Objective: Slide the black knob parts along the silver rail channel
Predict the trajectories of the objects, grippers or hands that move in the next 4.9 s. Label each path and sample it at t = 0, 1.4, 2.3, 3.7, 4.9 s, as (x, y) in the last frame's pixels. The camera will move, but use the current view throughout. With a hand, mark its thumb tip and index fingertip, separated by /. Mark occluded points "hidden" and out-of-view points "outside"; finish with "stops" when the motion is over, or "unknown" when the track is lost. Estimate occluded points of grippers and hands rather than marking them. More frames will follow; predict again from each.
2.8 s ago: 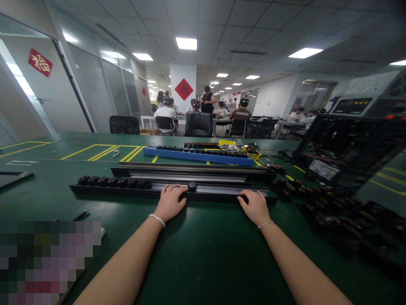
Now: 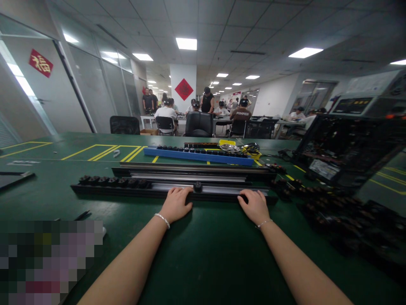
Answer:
black round knob part: (198, 186) (203, 186) (206, 186) (212, 187) (219, 186)
right hand: (240, 197)/(239, 196) (202, 189)/(204, 184) (204, 188)/(206, 185) (210, 188)/(211, 186) (216, 189)/(219, 185)

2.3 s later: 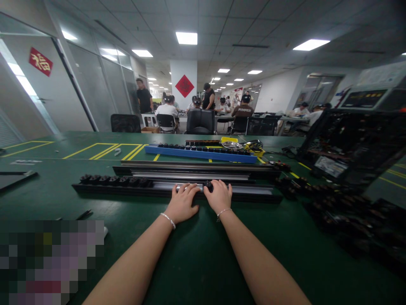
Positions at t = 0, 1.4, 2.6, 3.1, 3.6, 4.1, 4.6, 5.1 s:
black round knob part: (209, 185) (214, 185) (221, 185) (222, 185) (227, 185) (227, 185) (229, 186) (232, 186)
right hand: (206, 187)/(208, 184) (212, 187)/(214, 184) (219, 187)/(222, 183) (220, 187)/(222, 187) (224, 187)/(226, 184) (224, 188)/(227, 184) (227, 188)/(228, 184) (230, 188)/(232, 186)

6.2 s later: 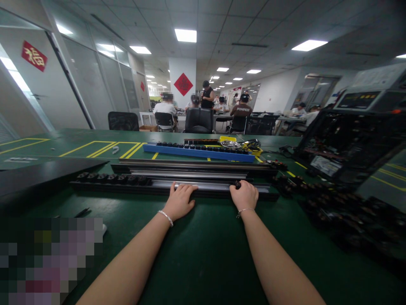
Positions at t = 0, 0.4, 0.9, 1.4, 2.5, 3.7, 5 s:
black round knob part: (238, 185) (239, 185) (240, 185) (242, 186) (248, 186) (254, 186) (260, 187)
right hand: (235, 186)/(236, 187) (236, 187)/(237, 187) (236, 187)/(238, 184) (238, 187)/(240, 184) (245, 187)/(246, 185) (251, 188)/(253, 186) (257, 188)/(259, 187)

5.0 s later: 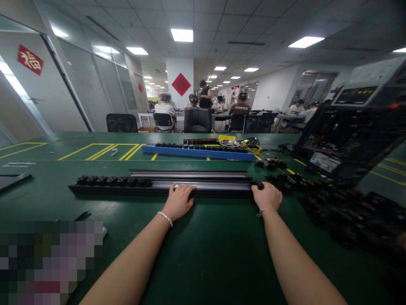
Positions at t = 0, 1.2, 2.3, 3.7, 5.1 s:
black round knob part: (260, 185) (269, 185) (276, 186) (291, 190) (283, 185)
left hand: (192, 199)/(197, 189) (192, 199)/(197, 189) (192, 199)/(197, 189) (192, 198)/(196, 189) (147, 182)/(140, 176)
right hand: (257, 186)/(259, 185) (265, 187)/(268, 186) (271, 187)/(274, 186) (285, 193)/(290, 193) (281, 187)/(282, 182)

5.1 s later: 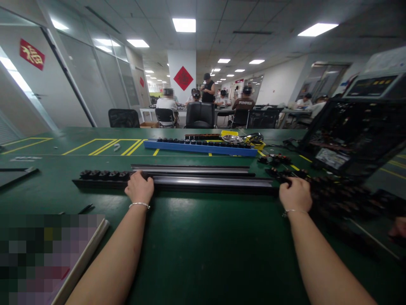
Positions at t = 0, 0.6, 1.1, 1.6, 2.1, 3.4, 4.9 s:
black round knob part: (144, 175) (146, 175) (147, 176) (151, 176) (154, 177) (161, 176) (172, 177)
left hand: (149, 177)/(141, 171) (150, 176)/(145, 172) (150, 176)/(145, 173) (155, 177)/(150, 173) (157, 177)/(151, 177) (166, 178)/(160, 177) (174, 179)/(170, 177)
right hand: (285, 184)/(286, 178) (251, 183)/(249, 178) stops

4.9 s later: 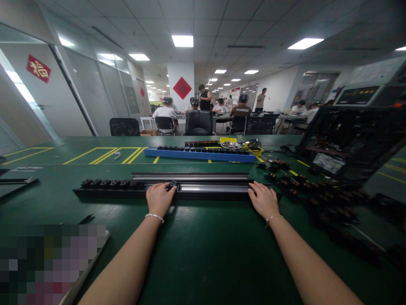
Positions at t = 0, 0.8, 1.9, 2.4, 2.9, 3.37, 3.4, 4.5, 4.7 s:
black round knob part: (173, 185) (177, 184) (184, 184) (187, 185) (188, 185) (190, 185) stops
left hand: (174, 186)/(170, 185) (177, 187)/(173, 185) (182, 190)/(181, 187) (183, 191)/(183, 188) (185, 192)/(185, 188) (187, 194)/(187, 188) (187, 194)/(187, 188) (188, 196)/(189, 189) (189, 197)/(190, 189)

